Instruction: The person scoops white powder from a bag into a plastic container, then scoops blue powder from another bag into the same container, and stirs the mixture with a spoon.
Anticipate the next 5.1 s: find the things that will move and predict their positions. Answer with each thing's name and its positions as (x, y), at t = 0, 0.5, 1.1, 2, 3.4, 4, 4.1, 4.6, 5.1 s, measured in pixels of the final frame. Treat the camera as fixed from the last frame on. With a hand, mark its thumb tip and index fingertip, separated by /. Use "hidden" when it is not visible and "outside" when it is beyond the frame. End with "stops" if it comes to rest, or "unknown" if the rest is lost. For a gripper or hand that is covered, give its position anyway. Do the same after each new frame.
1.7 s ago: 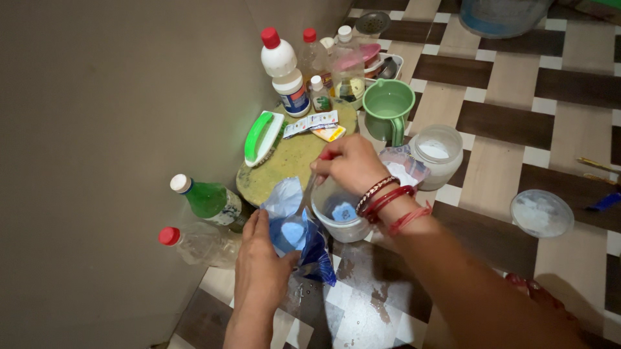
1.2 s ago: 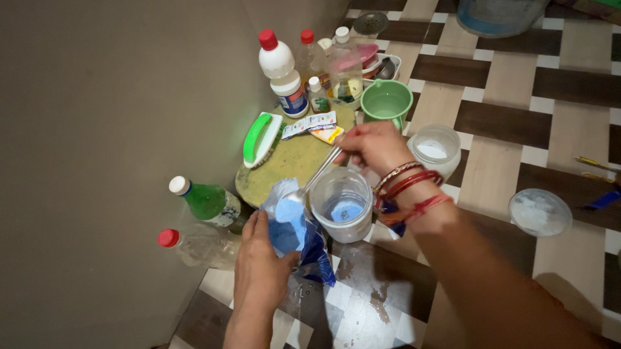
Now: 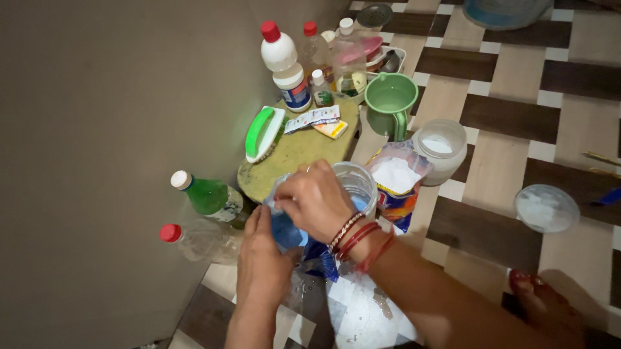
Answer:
metal spoon with red handle: (276, 207) (286, 217) (307, 188) (349, 142) (295, 205) (312, 180) (316, 175) (361, 144) (293, 173)
right hand: (279, 203)/(279, 199) (279, 213)/(281, 205) (315, 162)/(317, 167) (370, 104)/(370, 110) (298, 185)/(301, 186) (324, 148)/(326, 153) (328, 142)/(329, 146) (368, 107)/(372, 109) (302, 151)/(303, 149)

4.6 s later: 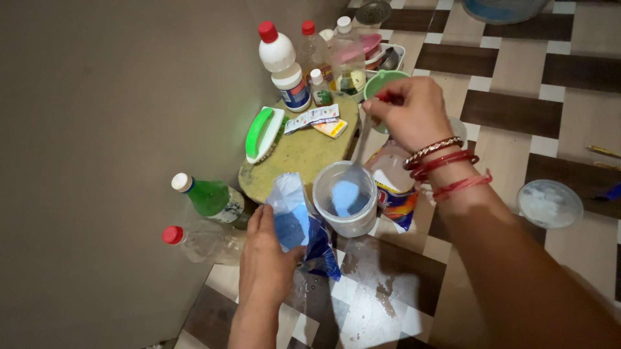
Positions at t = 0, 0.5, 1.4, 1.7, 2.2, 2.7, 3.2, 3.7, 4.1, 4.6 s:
metal spoon with red handle: (362, 142) (293, 171) (309, 193) (314, 183) (347, 141) (343, 156) (286, 195) (290, 218) (290, 207) (297, 187)
right hand: (369, 104)/(372, 106) (302, 149)/(303, 147) (310, 174)/(314, 175) (325, 157)/(327, 160) (367, 108)/(368, 112) (332, 141)/(335, 133) (284, 188)/(283, 183) (285, 213)/(286, 206) (286, 187)/(293, 188) (301, 160)/(306, 163)

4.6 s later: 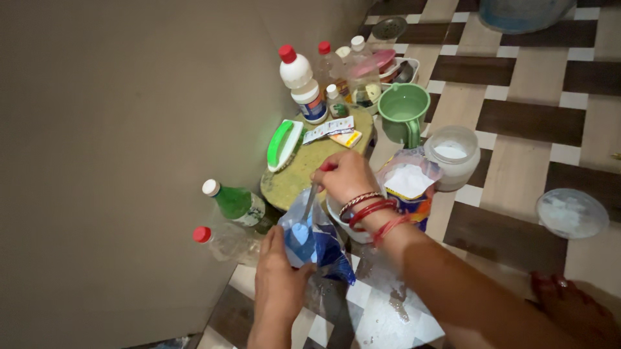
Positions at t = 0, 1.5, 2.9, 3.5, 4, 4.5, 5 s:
metal spoon with red handle: (310, 200) (330, 161) (297, 225) (309, 207) (317, 194) (334, 167) (351, 161)
right hand: (314, 175)/(319, 177) (322, 138)/(327, 132) (294, 222)/(297, 217) (304, 185)/(312, 190) (318, 166)/(326, 174) (341, 133)/(347, 143) (345, 140)/(354, 138)

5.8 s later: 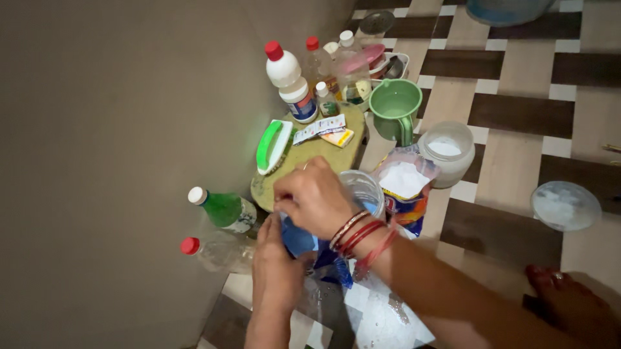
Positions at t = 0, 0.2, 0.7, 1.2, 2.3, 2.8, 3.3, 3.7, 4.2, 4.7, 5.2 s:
metal spoon with red handle: (282, 213) (286, 220) (296, 225) (308, 201) (349, 149) (348, 160) (307, 160) (282, 214) (291, 212) (303, 219) (307, 206)
right hand: (280, 206)/(281, 201) (291, 221)/(290, 220) (288, 219)/(292, 211) (309, 177)/(317, 179) (357, 109)/(361, 117) (339, 135)/(345, 133) (305, 142)/(310, 136) (281, 215)/(284, 211) (295, 213)/(295, 206) (298, 217)/(303, 209) (304, 184)/(316, 185)

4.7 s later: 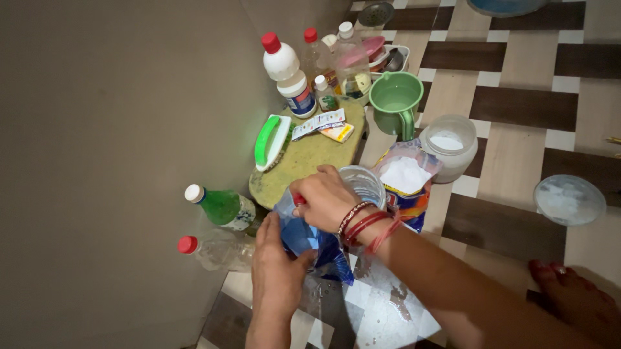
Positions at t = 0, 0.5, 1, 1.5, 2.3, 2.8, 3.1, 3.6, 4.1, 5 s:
metal spoon with red handle: (302, 215) (306, 201) (318, 185) (333, 159) (350, 157) (305, 164) (298, 207) (303, 207) (303, 209) (318, 175)
right hand: (297, 212)/(301, 204) (302, 180)/(315, 180) (320, 157)/(332, 162) (342, 124)/(350, 129) (339, 147)/(347, 137) (304, 140)/(318, 133) (293, 204)/(296, 195) (299, 206)/(305, 200) (299, 196)/(310, 191) (321, 148)/(331, 153)

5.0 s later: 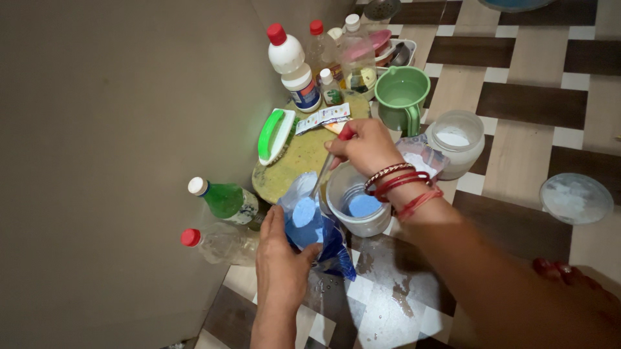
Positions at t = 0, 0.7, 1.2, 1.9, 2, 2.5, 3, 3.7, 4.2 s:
metal spoon with red handle: (324, 172) (371, 145) (364, 149) (303, 189) (299, 204) (305, 212) (313, 217) (318, 189) (332, 158)
right hand: (328, 144)/(338, 149) (369, 112)/(383, 111) (350, 115)/(365, 111) (299, 175)/(309, 167) (297, 199)/(302, 189) (301, 209)/(304, 198) (309, 215)/(318, 202) (320, 163)/(330, 165) (338, 125)/(348, 125)

